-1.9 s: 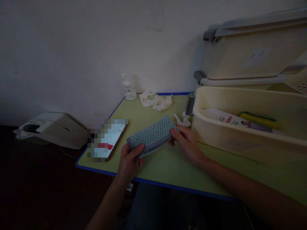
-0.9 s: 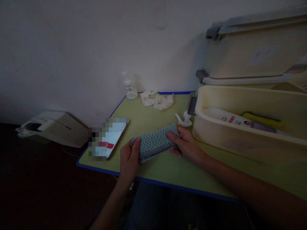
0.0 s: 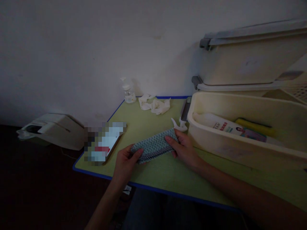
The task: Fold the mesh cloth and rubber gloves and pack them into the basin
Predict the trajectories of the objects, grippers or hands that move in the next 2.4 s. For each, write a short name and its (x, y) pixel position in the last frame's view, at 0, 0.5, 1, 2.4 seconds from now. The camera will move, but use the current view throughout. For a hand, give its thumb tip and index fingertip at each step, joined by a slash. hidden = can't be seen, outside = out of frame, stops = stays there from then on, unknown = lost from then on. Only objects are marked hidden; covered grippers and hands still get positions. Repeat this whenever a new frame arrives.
blue-green mesh cloth: (153, 146) (153, 151) (131, 117) (216, 144)
left hand: (145, 148)/(144, 148) (148, 158)/(147, 150) (131, 118)/(139, 117) (217, 140)/(209, 139)
right hand: (164, 136)/(167, 141) (164, 136)/(164, 141) (176, 128)/(160, 138) (161, 158)/(159, 161)

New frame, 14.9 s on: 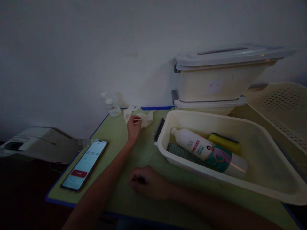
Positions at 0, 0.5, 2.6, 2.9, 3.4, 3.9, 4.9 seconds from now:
white rubber glove: (144, 118) (149, 124) (137, 145) (134, 147) (131, 148) (133, 145) (134, 162)
left hand: (140, 120)/(140, 118) (151, 131)/(150, 129) (137, 141)/(140, 137) (137, 131)/(134, 135) (127, 122)/(128, 127) (121, 121)/(123, 116) (143, 139)/(146, 129)
right hand: (131, 185)/(132, 188) (132, 184)/(132, 187) (139, 160)/(143, 155) (135, 168)/(142, 167) (140, 175)/(138, 179) (137, 174)/(133, 171) (142, 174)/(143, 177)

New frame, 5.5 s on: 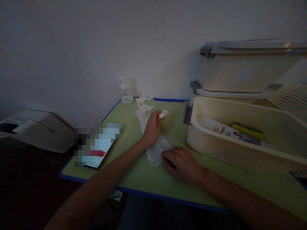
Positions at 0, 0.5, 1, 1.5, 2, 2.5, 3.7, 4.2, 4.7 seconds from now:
white spray nozzle with tube: (163, 115) (150, 114) (148, 111) (194, 98) (219, 114) (213, 131) (210, 133) (203, 128) (203, 128)
left hand: (160, 118)/(162, 114) (145, 114)/(146, 113) (143, 109)/(141, 109) (188, 93)/(188, 96) (210, 113)/(212, 112) (201, 127)/(209, 123) (199, 131)/(204, 127) (202, 118)/(199, 122) (191, 100)/(182, 100)
right hand: (164, 158)/(164, 162) (165, 157)/(163, 160) (171, 157)/(167, 158) outside/(301, 109) (289, 141)/(261, 140) (276, 148)/(267, 156) (269, 148)/(258, 148) unknown

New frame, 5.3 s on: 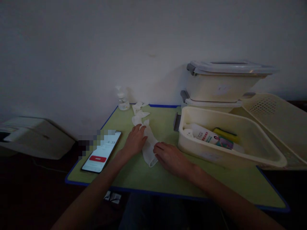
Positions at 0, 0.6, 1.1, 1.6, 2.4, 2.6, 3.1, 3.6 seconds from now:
white rubber glove: (149, 142) (148, 138) (148, 139) (158, 144) (149, 151) (149, 152) (148, 150) (149, 149)
left hand: (144, 136)/(145, 127) (147, 131)/(149, 130) (143, 124)/(143, 124) (156, 141)/(158, 143) (153, 133)/(155, 129) (155, 135)/(155, 127) (145, 129)/(141, 116) (145, 130)/(146, 121)
right hand: (158, 155)/(155, 155) (151, 153)/(151, 153) (159, 149)/(153, 145) (162, 134)/(163, 141) (157, 138)/(157, 130) (156, 144)/(158, 128) (159, 146)/(156, 133) (156, 155)/(154, 156)

